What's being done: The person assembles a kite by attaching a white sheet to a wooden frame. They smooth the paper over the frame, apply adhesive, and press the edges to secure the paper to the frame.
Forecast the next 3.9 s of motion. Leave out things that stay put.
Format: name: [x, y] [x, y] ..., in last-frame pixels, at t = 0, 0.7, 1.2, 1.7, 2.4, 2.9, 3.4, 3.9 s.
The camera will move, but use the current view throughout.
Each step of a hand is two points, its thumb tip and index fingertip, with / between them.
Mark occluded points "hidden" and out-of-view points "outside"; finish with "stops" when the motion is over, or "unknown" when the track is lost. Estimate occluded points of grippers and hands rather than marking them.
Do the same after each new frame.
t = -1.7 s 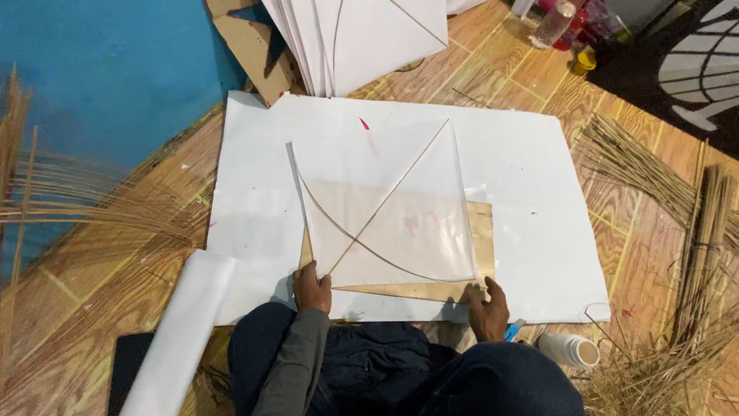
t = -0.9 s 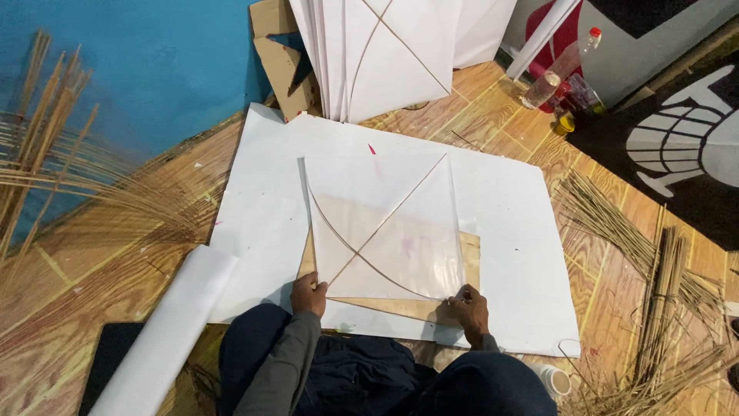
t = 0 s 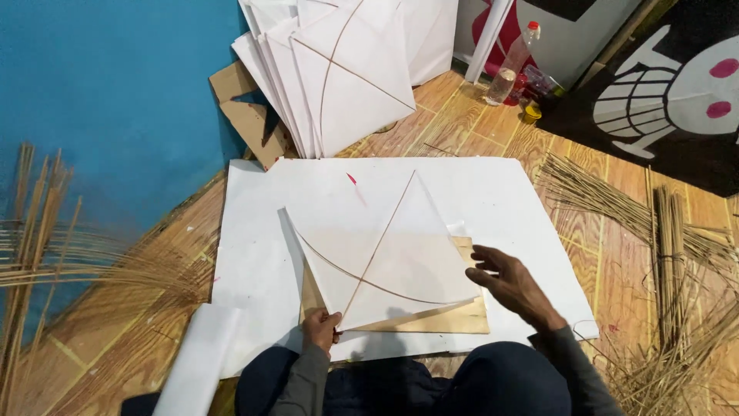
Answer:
white kite with bamboo frame: [376, 257] [400, 221] [412, 213] [405, 230] [404, 234] [404, 228] stops
left hand: [339, 314]/[331, 321] [372, 248]/[381, 242] [384, 217]/[395, 232] [401, 241]/[405, 218] [419, 243]/[420, 236] [417, 240]/[417, 238] [416, 236]/[414, 237] [406, 234]/[408, 230]
right hand: [468, 271]/[473, 247] [391, 281]/[374, 218] [400, 247]/[389, 213] [404, 236]/[410, 201] [412, 236]/[413, 194] stops

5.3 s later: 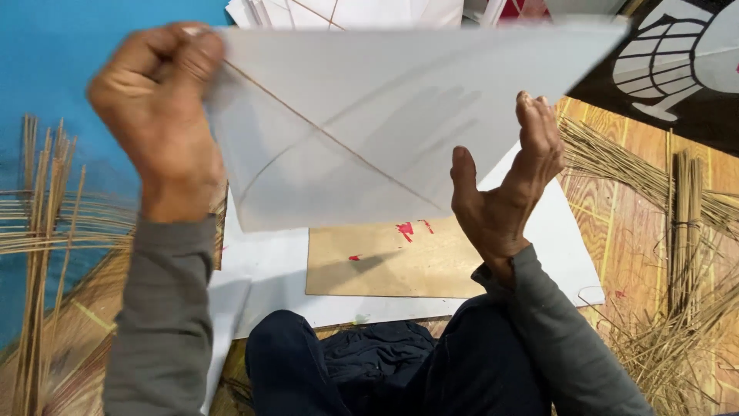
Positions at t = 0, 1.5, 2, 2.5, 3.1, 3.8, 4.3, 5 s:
white kite with bamboo frame: [364, 127] [309, 162] [309, 190] [316, 235] [360, 201] [383, 206] [382, 205] [383, 196]
right hand: [464, 145]/[525, 107] [474, 230]/[441, 247] [460, 207]/[450, 212] [481, 219]/[481, 220] [480, 242]/[483, 244] [487, 254]/[494, 256] [482, 260]/[491, 262] [476, 254]/[487, 255]

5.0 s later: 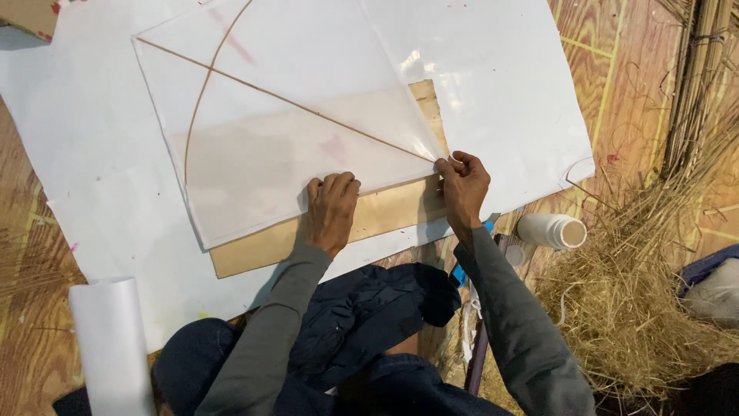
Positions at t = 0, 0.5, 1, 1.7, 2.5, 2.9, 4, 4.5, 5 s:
left hand: [354, 196]/[358, 189] [362, 195]/[368, 192] [364, 197]/[365, 194] [383, 182]/[375, 189] [380, 183]/[375, 188] [368, 193]/[361, 194] [342, 192]/[333, 199] [346, 195]/[335, 201] [319, 203]/[309, 211]
right hand: [439, 162]/[453, 156] [432, 177]/[458, 143] [439, 177]/[440, 155] [432, 171]/[438, 150] [414, 198]/[418, 168] [408, 199]/[421, 170] [404, 196]/[423, 165] [370, 208]/[376, 174] [332, 224]/[335, 188]

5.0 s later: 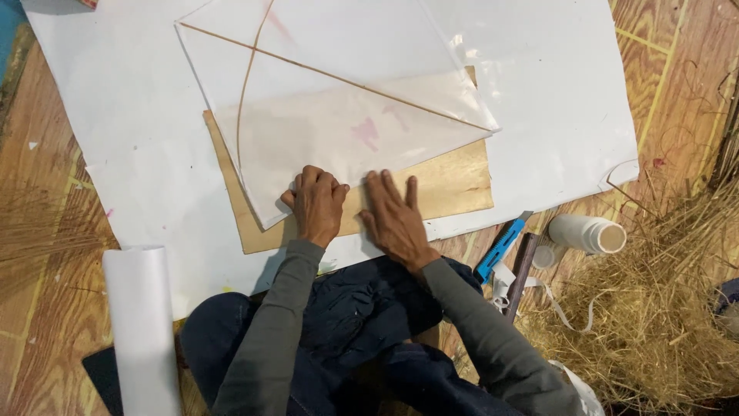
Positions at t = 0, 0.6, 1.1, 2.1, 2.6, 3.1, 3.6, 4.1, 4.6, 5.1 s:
white kite with bamboo frame: [329, 77] [340, 68] stops
left hand: [345, 187]/[335, 194] [376, 177]/[367, 182] [329, 202]/[321, 212] [320, 223]/[308, 218] [312, 220]/[309, 222] [308, 215]/[299, 213] [305, 217]/[296, 213] stops
right hand: [358, 209]/[364, 173] [380, 198]/[385, 162] [382, 197]/[385, 162] [386, 192]/[399, 156] [387, 193]/[400, 157] [388, 192]/[400, 156] [369, 202]/[383, 164] [332, 222]/[339, 180] [302, 254]/[298, 216] [374, 199]/[383, 160]

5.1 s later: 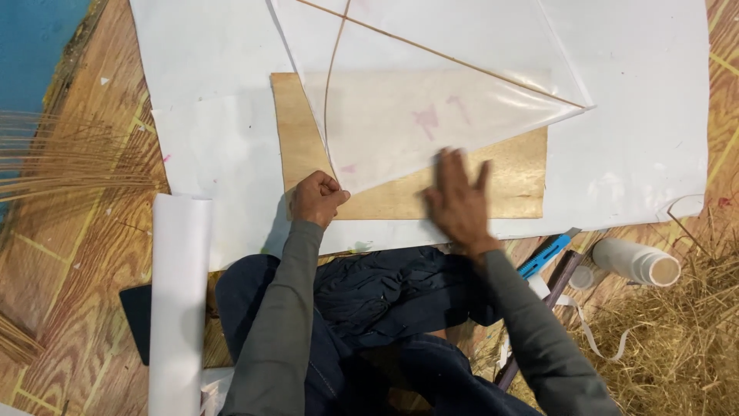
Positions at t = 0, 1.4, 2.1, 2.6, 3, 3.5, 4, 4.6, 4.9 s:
white kite with bamboo frame: [416, 49] [375, 73] [373, 73] [373, 75] [369, 73] [390, 93] stops
left hand: [343, 197]/[338, 191] [450, 230]/[454, 191] [450, 233]/[446, 188] [436, 215]/[440, 185] [419, 195]/[424, 194] [433, 213]/[443, 219] [444, 216]/[450, 216] [456, 223]/[471, 216] [454, 222]/[467, 214]
right hand: [422, 186]/[439, 148] [491, 193]/[512, 169] [494, 211]/[514, 186] [553, 227]/[580, 207] [604, 261]/[651, 249] [622, 266]/[664, 273] [610, 262]/[639, 273] [612, 258]/[635, 273] [616, 258]/[634, 271]

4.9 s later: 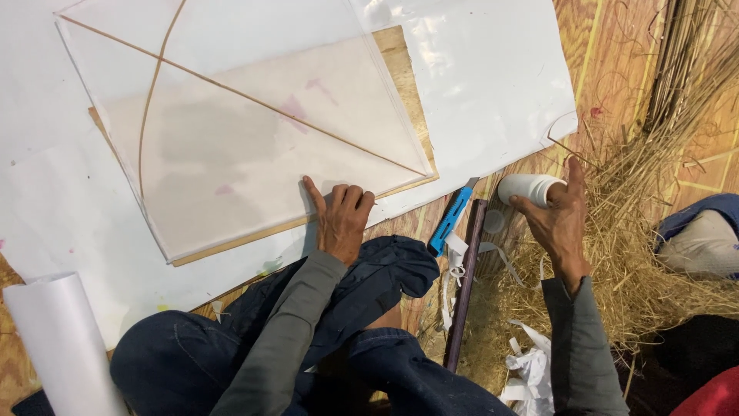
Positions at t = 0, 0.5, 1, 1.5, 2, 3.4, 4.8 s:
left hand: [361, 210]/[370, 199] [358, 208]/[370, 200] [363, 211]/[391, 193] [363, 210]/[395, 190] [362, 209]/[394, 189] [348, 222]/[371, 201] [356, 208]/[365, 201]
right hand: [516, 197]/[534, 204] [511, 195]/[571, 161] [527, 190]/[544, 193] [443, 197]/[435, 179] [441, 200]/[429, 185] [412, 211]/[417, 188] [415, 216]/[424, 187]

